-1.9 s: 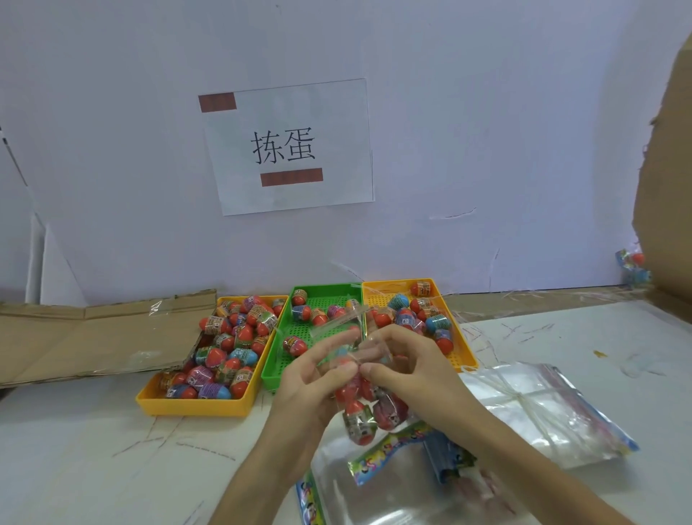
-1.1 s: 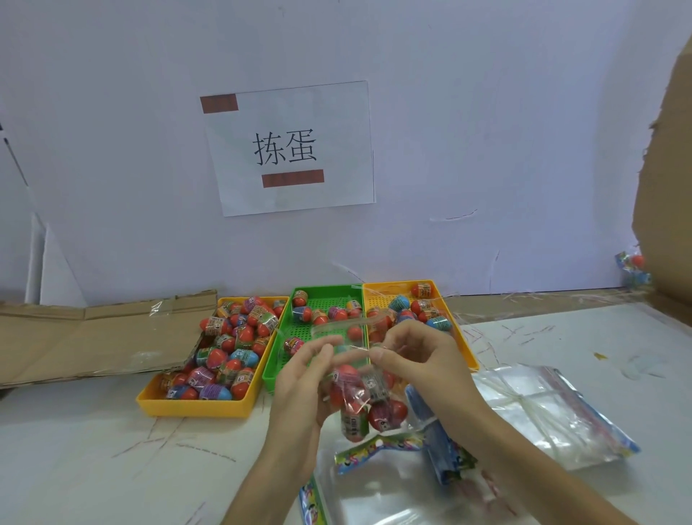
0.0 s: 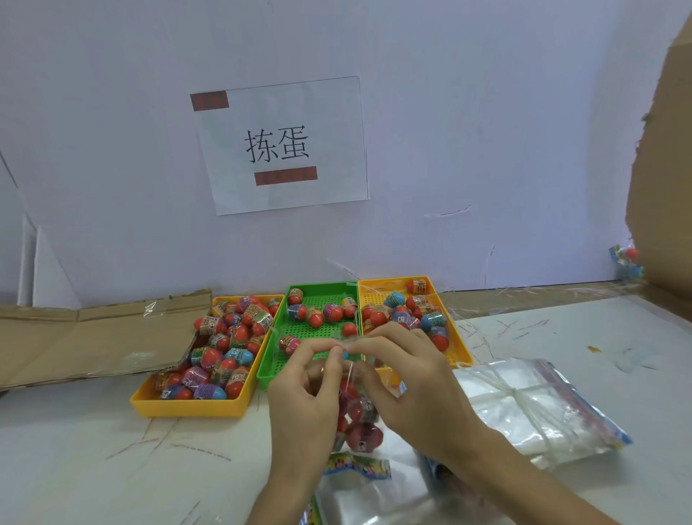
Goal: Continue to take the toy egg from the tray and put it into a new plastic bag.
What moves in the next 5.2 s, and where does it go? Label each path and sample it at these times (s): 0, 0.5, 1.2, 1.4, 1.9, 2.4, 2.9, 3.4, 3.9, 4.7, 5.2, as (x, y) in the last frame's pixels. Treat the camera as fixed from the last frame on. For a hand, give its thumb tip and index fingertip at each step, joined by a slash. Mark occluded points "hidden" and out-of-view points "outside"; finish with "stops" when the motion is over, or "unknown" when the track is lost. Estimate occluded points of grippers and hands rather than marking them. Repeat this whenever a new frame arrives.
clear plastic bag filled with toy eggs: (355, 411) (365, 417) (378, 425) (373, 426) (375, 427) (377, 433) (337, 404) (317, 396) (319, 396) (333, 391) (351, 365)
left hand: (343, 349)/(353, 348) (358, 358)/(373, 352) (371, 374)/(388, 356) (363, 363)/(382, 356) (363, 371)/(381, 360) (367, 364)/(370, 377) (299, 338)/(309, 349) (269, 338)/(284, 346) (271, 339)/(288, 343) (289, 339)/(303, 343) (305, 330)/(327, 325)
right hand: (361, 358)/(350, 346) (363, 349)/(357, 339) (372, 345)/(370, 346) (368, 345)/(367, 347) (364, 351)/(363, 351) (373, 348)/(374, 356) (427, 296)/(431, 305) (431, 317)/(437, 324) (500, 286)/(491, 291) (361, 354)/(367, 358) (370, 334)/(377, 341)

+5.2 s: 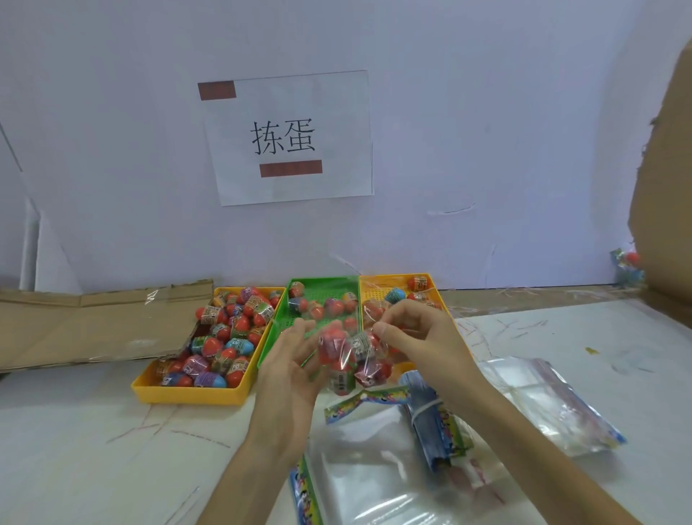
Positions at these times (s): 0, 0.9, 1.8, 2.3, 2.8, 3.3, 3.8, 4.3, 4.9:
clear plastic bag filled with toy eggs: (351, 357) (360, 348) (355, 362) (357, 360) (353, 361) (356, 364) (353, 368) (362, 379) (374, 384)
left hand: (308, 321)/(328, 317) (323, 335)/(323, 334) (333, 338)/(339, 316) (326, 331)/(339, 305) (321, 336)/(321, 337) (351, 348)/(350, 323) (338, 356)/(347, 329) (335, 363)/(336, 374) (352, 357)/(368, 356)
right hand: (371, 328)/(378, 335) (385, 319)/(384, 318) (369, 327)/(359, 324) (374, 327)/(363, 321) (374, 327)/(358, 316) (375, 331)/(354, 323) (375, 330)/(347, 321) (382, 342)/(376, 355) (391, 343)/(401, 352)

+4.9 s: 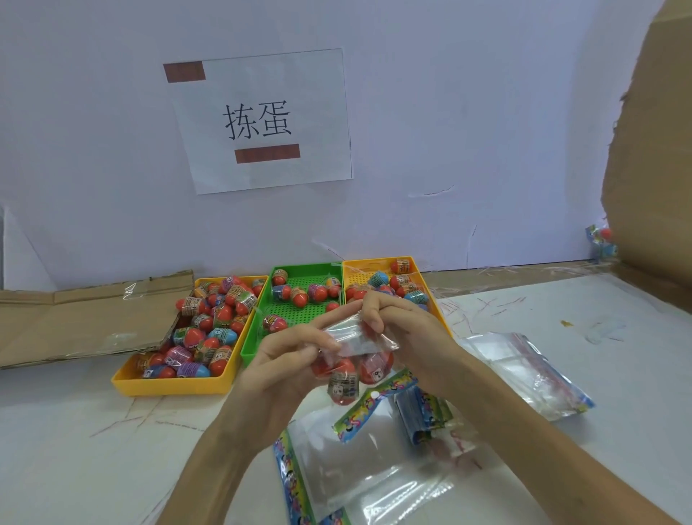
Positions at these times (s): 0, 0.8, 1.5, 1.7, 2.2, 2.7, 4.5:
clear plastic bag filled with toy eggs: (354, 364) (348, 355) (352, 347) (358, 347) (366, 360) (362, 364) (347, 352)
left hand: (329, 338)/(345, 336) (301, 322)/(298, 322) (339, 336)/(343, 313) (345, 335)/(345, 310) (361, 350)/(364, 327) (370, 358)/(373, 340) (315, 329)/(350, 323)
right hand: (371, 324)/(379, 331) (358, 310)/(361, 322) (362, 308)/(352, 303) (359, 307)/(352, 265) (353, 307)/(330, 306) (364, 297)/(334, 287) (365, 279)/(321, 342)

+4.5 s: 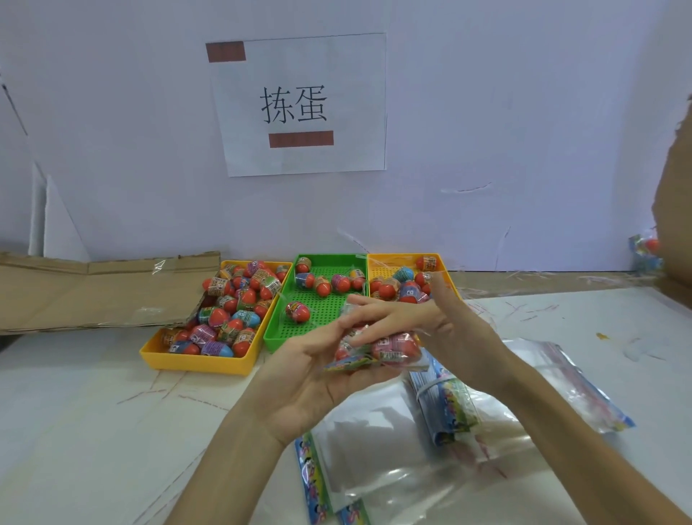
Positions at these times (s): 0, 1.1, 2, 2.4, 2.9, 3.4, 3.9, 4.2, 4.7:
clear plastic bag filled with toy eggs: (375, 344) (325, 296) (351, 321) (354, 313) (364, 308) (363, 309) (364, 323) (374, 325) (368, 318)
left hand: (344, 319)/(380, 316) (295, 292)/(316, 274) (351, 314)/(356, 276) (329, 300)/(345, 269) (350, 303)/(343, 285) (345, 317)/(340, 280) (354, 305)/(355, 290) (364, 311)/(361, 290) (360, 312)/(352, 285)
right hand: (398, 272)/(349, 332) (373, 310)/(354, 278) (374, 307)/(368, 275) (378, 288)/(340, 308) (372, 301)/(365, 285) (396, 285)/(388, 275) (391, 291)/(395, 297) (401, 286)/(406, 301) (397, 279)/(390, 287)

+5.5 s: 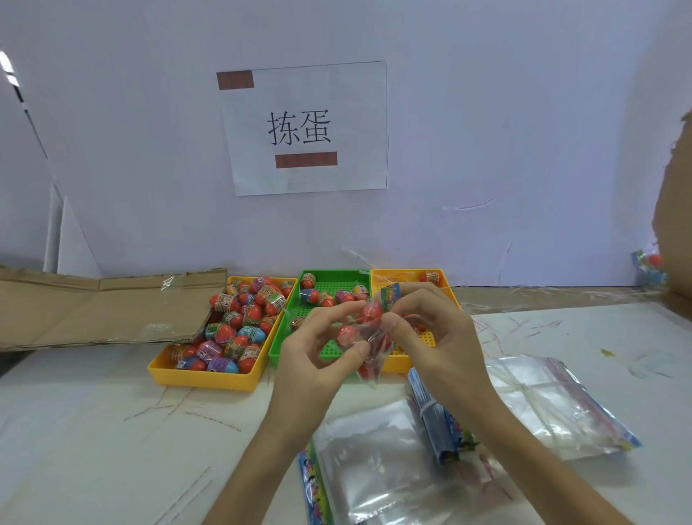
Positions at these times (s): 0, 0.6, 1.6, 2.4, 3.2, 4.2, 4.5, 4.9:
clear plastic bag filled with toy eggs: (370, 333) (384, 357) (369, 330) (365, 345) (370, 352) (390, 371) (380, 360) (392, 336)
left hand: (367, 346)/(367, 303) (378, 359)/(373, 326) (354, 334)/(337, 310) (341, 321)/(365, 311) (387, 381)/(371, 332) (398, 369)/(391, 331) (400, 371)/(378, 306) (369, 349)/(343, 302)
right hand: (384, 316)/(386, 322) (373, 322)/(391, 308) (382, 320)/(380, 309) (392, 305)/(379, 311) (388, 323)/(380, 325) (390, 324)/(378, 330) (388, 325)/(377, 301) (405, 317)/(406, 313)

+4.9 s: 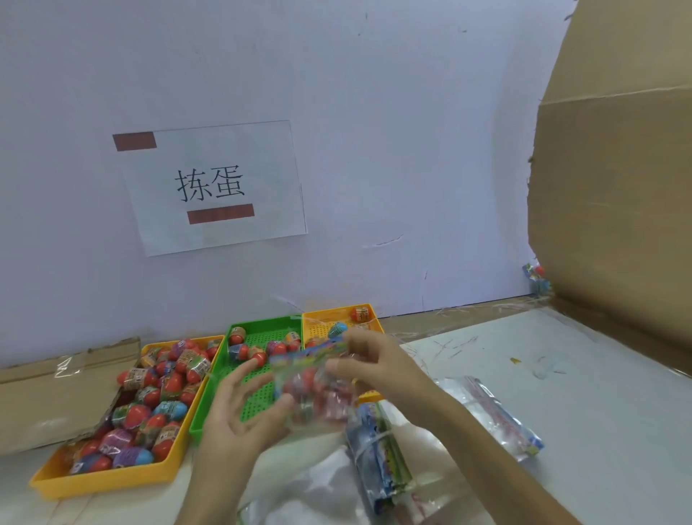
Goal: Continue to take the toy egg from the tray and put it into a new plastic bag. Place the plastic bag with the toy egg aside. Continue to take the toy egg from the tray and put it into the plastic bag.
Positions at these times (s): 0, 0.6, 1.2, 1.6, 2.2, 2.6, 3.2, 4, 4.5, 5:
empty clear plastic bag with colorful header: (306, 496) (306, 496) (306, 496) (300, 519) (274, 474) (267, 478) (277, 474) (267, 440) (266, 445) (275, 454)
red and purple toy egg: hidden (344, 355) hidden hidden hidden hidden hidden (334, 359) (304, 355) (289, 385)
left hand: (292, 407)/(264, 359) (272, 399)/(269, 379) (280, 414)/(288, 413) (311, 472)/(310, 472) (262, 396)/(259, 388) (253, 385)/(267, 404) (267, 393)/(283, 384) (247, 390)/(263, 370) (249, 391)/(261, 368) (272, 397)/(279, 376)
right hand: (326, 365)/(328, 360) (469, 242)/(468, 250) (325, 342)/(322, 349) (307, 378)/(296, 383) (289, 387)/(284, 382) (294, 388)/(298, 404) (300, 382)/(301, 389) (339, 356)/(332, 352) (319, 342)/(309, 331) (302, 373)/(294, 369)

